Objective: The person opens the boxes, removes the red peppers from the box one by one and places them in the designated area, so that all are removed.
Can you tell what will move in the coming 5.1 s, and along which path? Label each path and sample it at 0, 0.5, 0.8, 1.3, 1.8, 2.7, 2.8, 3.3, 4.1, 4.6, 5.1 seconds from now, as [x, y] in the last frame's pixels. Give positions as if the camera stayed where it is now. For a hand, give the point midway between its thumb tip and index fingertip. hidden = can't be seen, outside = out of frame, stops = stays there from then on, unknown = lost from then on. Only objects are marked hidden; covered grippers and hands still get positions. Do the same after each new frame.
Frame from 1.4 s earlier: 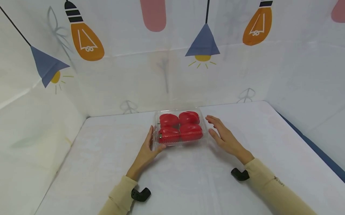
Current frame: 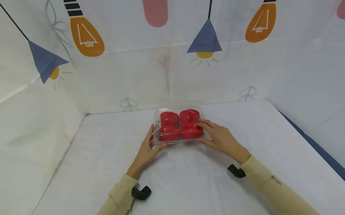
clear plastic clamshell box: [180, 125] [180, 125] [179, 125] [180, 125] [179, 125] [180, 125] [180, 125] [180, 125] [179, 124] [181, 121] [180, 117]
right hand: [198, 134] [199, 134] [198, 134] [199, 135] [198, 134] [199, 135] [199, 135] [200, 135] [204, 131] [210, 114] [207, 101]

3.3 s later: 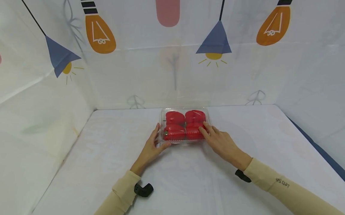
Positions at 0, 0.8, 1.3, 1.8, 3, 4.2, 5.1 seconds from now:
clear plastic clamshell box: [185, 125] [185, 124] [187, 121] [186, 117] [185, 109] stops
right hand: [205, 136] [210, 132] [216, 116] [215, 102] [207, 98] [210, 108] [206, 121]

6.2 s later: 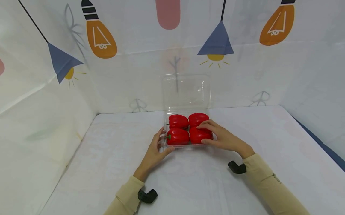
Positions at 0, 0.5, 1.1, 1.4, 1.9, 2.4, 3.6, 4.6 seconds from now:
red bell pepper: [201, 135] [201, 135] [202, 134] [203, 133] [205, 130] [207, 127] [216, 117] [222, 113]
right hand: [201, 137] [202, 135] [203, 133] [205, 132] [208, 128] [211, 124] [221, 114] [227, 109]

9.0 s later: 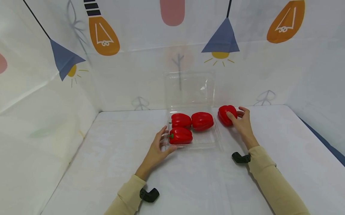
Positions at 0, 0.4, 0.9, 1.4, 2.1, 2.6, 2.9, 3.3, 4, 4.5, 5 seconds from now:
right hand: [238, 110] [234, 107] [230, 107] [225, 108] [210, 117] [204, 123] stops

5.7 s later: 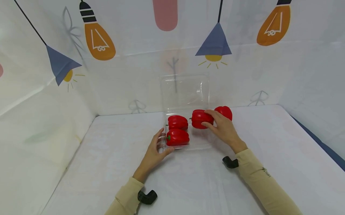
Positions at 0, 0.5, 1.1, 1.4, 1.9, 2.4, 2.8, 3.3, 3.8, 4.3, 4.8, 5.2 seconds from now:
red bell pepper: [203, 119] [208, 115] [214, 111] [218, 109] [223, 106] [229, 106] [231, 105] [236, 105] [239, 106] [240, 108] [241, 110] [240, 112]
right hand: [206, 119] [213, 114] [220, 110] [225, 109] [231, 107] [239, 105] [242, 105] [246, 105] [250, 106] [251, 107] [252, 110] [252, 112]

